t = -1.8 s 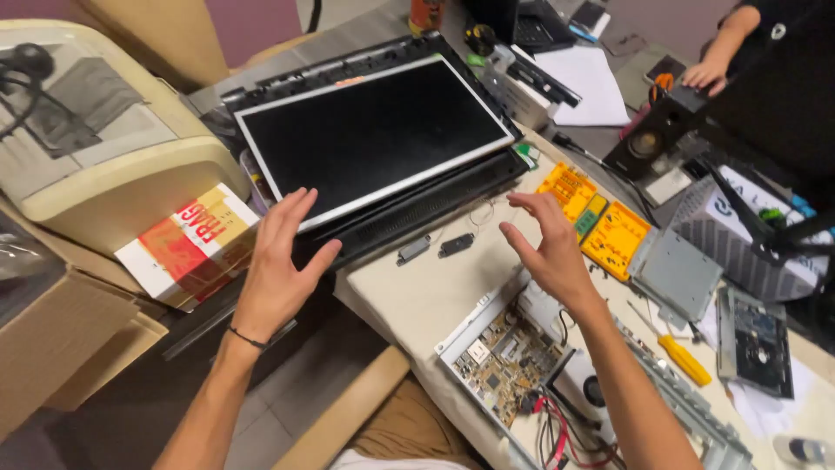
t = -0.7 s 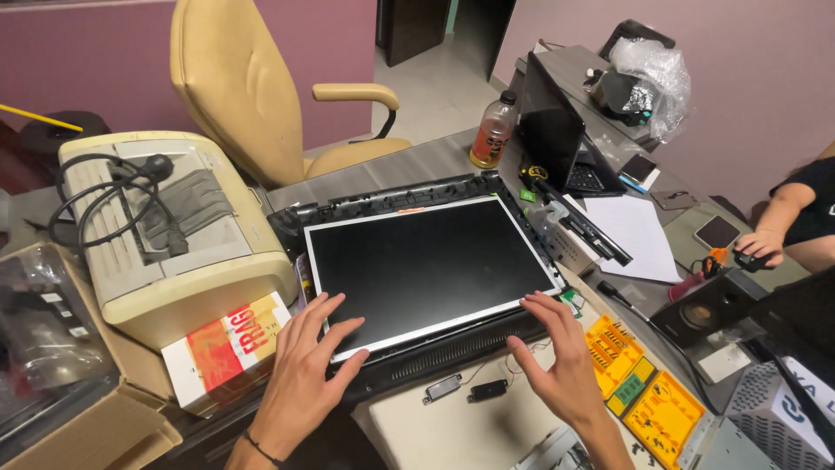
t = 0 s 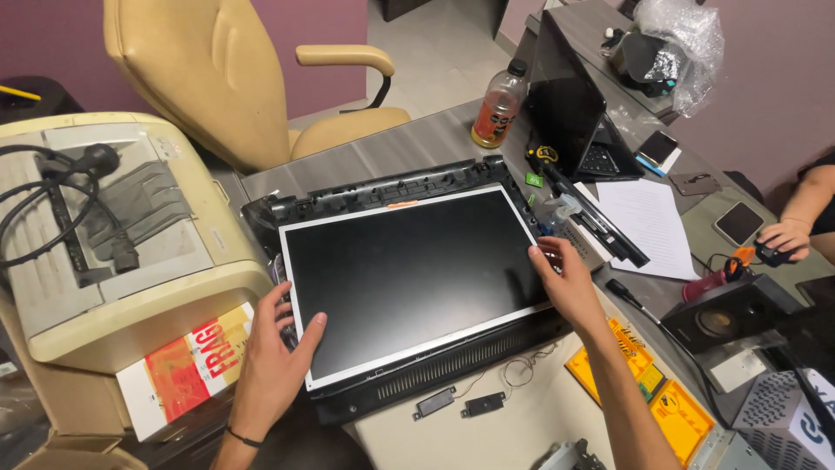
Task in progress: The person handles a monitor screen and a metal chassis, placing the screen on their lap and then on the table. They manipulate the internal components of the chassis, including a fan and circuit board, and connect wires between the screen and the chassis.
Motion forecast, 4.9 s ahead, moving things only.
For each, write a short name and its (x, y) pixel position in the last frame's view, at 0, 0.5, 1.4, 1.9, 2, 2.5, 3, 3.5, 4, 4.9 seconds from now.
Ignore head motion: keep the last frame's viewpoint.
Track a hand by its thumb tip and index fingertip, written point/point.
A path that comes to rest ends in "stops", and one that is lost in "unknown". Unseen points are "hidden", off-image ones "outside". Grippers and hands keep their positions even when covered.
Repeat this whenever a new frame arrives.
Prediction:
silver-edged LCD panel: (415, 283) (423, 282) (469, 329) outside outside outside outside outside outside outside
left hand: (320, 320)/(288, 286) (305, 287)/(280, 273) (316, 318)/(308, 289) (435, 376)/(432, 331) (458, 396)/(456, 345) outside/(584, 426) outside outside outside outside
right hand: (533, 248)/(537, 241) (542, 238)/(547, 235) (691, 337)/(689, 342) outside outside outside outside outside outside outside

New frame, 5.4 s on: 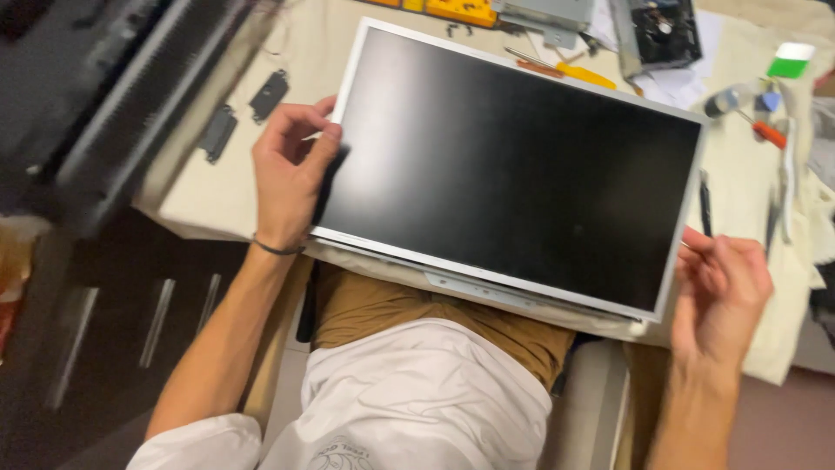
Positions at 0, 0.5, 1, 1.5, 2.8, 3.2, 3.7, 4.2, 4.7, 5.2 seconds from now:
silver-edged LCD panel: (509, 163) (506, 161) (504, 162) (497, 163) (503, 175) (502, 175) (501, 177) stops
left hand: (339, 129)/(326, 129) (355, 129)/(322, 136) (341, 131)/(309, 139) (336, 128)/(304, 136) (341, 135)/(322, 144) (363, 149)/(329, 150) (363, 145)/(328, 149) (362, 145)/(331, 132) (362, 148)/(325, 100) (382, 75)/(368, 41)
right hand: (716, 239)/(719, 252) (712, 233)/(712, 243) (711, 235)/(709, 252) (703, 231)/(703, 244) (702, 229)/(697, 240) (681, 238)/(690, 242) (662, 245)/(669, 246) (646, 258)/(662, 255) (646, 264)/(659, 252) (695, 136)/(686, 121)

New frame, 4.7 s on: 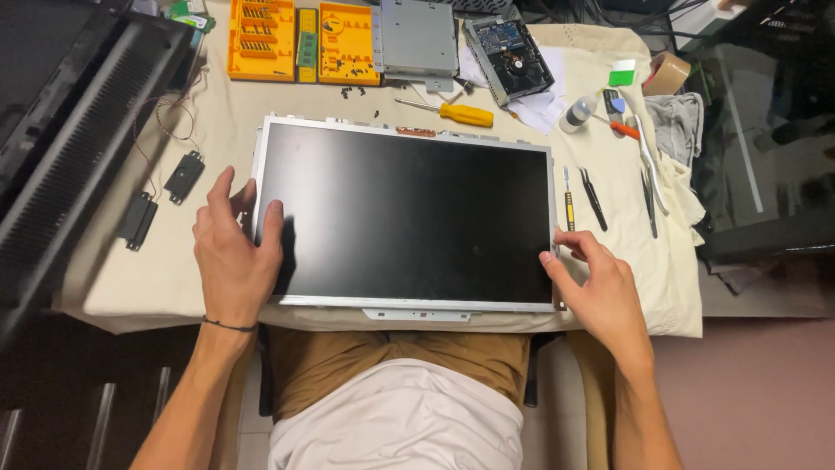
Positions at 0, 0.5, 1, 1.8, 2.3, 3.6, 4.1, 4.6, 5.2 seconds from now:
silver-edged LCD panel: (406, 213) (407, 221) (405, 226) (400, 231) (405, 233) (394, 227) (394, 226) (397, 230) (401, 230)
metal chassis with fan and circuit board: (415, 313) (415, 313) (401, 225) (401, 224) (404, 222) (404, 212) (406, 210) (411, 214) (413, 212)
left hand: (277, 207)/(233, 171) (286, 142)/(268, 116) (242, 104)/(269, 113) (254, 98)/(279, 112) (257, 94)/(286, 110) (255, 96)/(279, 103) (251, 95)/(279, 112) (260, 111)/(274, 122) (270, 119)/(275, 120)
right hand: (545, 257)/(554, 245) (558, 146)/(550, 137) (564, 136)/(543, 140) (562, 154)/(548, 153) (565, 154)/(552, 156) (569, 140)/(547, 145) (572, 137)/(543, 144) (576, 140)/(547, 144) (572, 182)/(557, 166)

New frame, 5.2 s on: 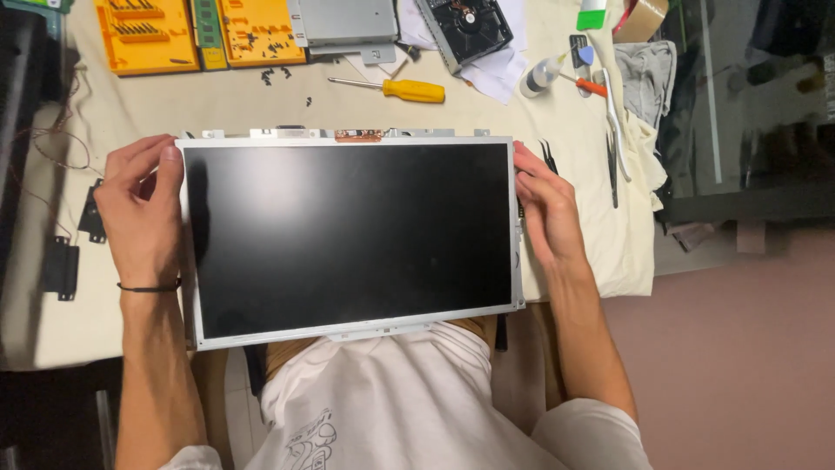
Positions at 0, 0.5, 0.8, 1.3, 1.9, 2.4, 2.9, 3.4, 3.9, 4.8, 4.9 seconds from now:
silver-edged LCD panel: (350, 238) (348, 232) (356, 220) (279, 168) (62, 205) outside outside outside outside hidden hidden
metal chassis with fan and circuit board: (352, 242) (355, 327) (355, 327) (355, 327) (355, 327) (355, 327) (355, 327) (355, 327) (355, 327) (355, 327) (366, 228)
red and black cable bundle: hidden hidden hidden (368, 278) (368, 278) (368, 278) (368, 278) (368, 278) (368, 278) (388, 279) (387, 278)
left hand: (172, 149)/(179, 143) (122, 182)/(131, 140) (89, 172)/(138, 127) outside/(3, 83) outside outside outside outside outside (455, 259)/(459, 232) (454, 259)/(455, 230)
right hand: (521, 177)/(507, 155) (531, 189)/(540, 153) (541, 184)/(535, 140) (482, 81)/(450, 47) outside outside outside outside (206, 55)/outside (538, 266)/(534, 227) (533, 270)/(531, 234)

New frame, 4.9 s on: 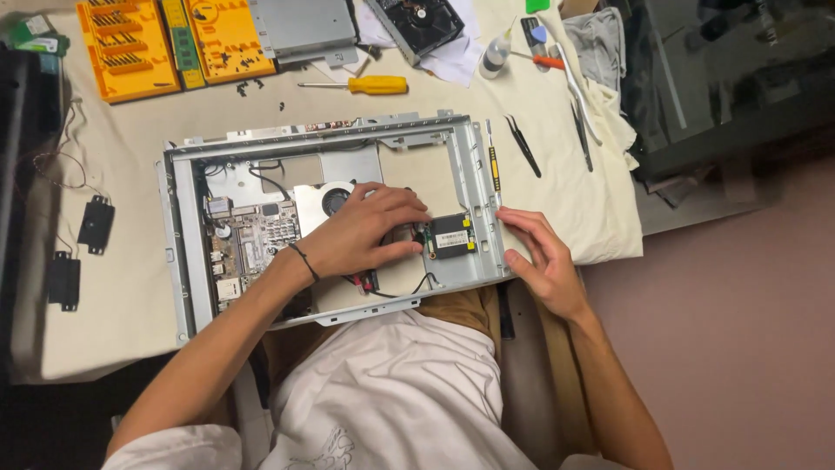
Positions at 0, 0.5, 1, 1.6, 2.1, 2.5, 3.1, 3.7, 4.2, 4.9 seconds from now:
metal chassis with fan and circuit board: (334, 226) (336, 219) (335, 216) (330, 211) (330, 204) (325, 196) (321, 202) (320, 208) (312, 199) (314, 196)
red and black cable bundle: (369, 277) (377, 267) (397, 285) (329, 260) (405, 281) (396, 296) (382, 322) (348, 344) (357, 312) (349, 282)
left hand: (425, 249)/(427, 223) (397, 240)/(397, 235) (409, 277)/(401, 274) (435, 274)/(421, 271) (411, 266)/(408, 258) (428, 243)/(423, 261) (429, 271)/(418, 278) (395, 303)/(380, 296) (373, 304)/(373, 288) (328, 253)/(320, 253)
right hand: (504, 253)/(500, 219) (494, 240)/(502, 210) (496, 224)/(498, 218) (497, 207)/(498, 201) (498, 203)/(500, 196) (498, 186)/(501, 178) (494, 194)/(497, 187) (494, 217)/(497, 211) (493, 218)/(496, 213) (494, 210)/(494, 208)

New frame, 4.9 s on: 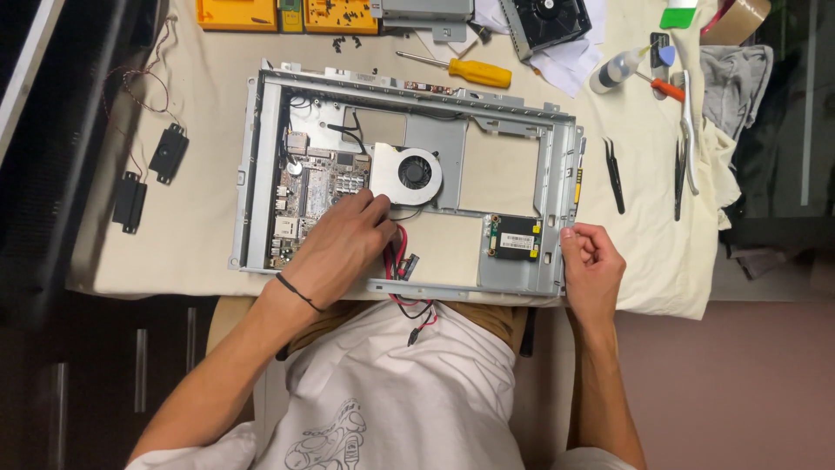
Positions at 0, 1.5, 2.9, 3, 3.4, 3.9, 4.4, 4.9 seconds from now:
left hand: (392, 240)/(383, 238) (360, 116)/(364, 116) (369, 132)/(377, 130) (373, 130)/(376, 131) (369, 120)/(372, 117) (362, 112)/(356, 112) (337, 120)/(320, 126) (281, 146)/(257, 119)
right hand: (566, 233)/(566, 232) (436, 91)/(435, 78) (430, 93)/(429, 82) (431, 94)/(430, 84) (431, 96)/(430, 83) (431, 97)/(428, 84) (502, 86)/(496, 71) (598, 201)/(587, 194)

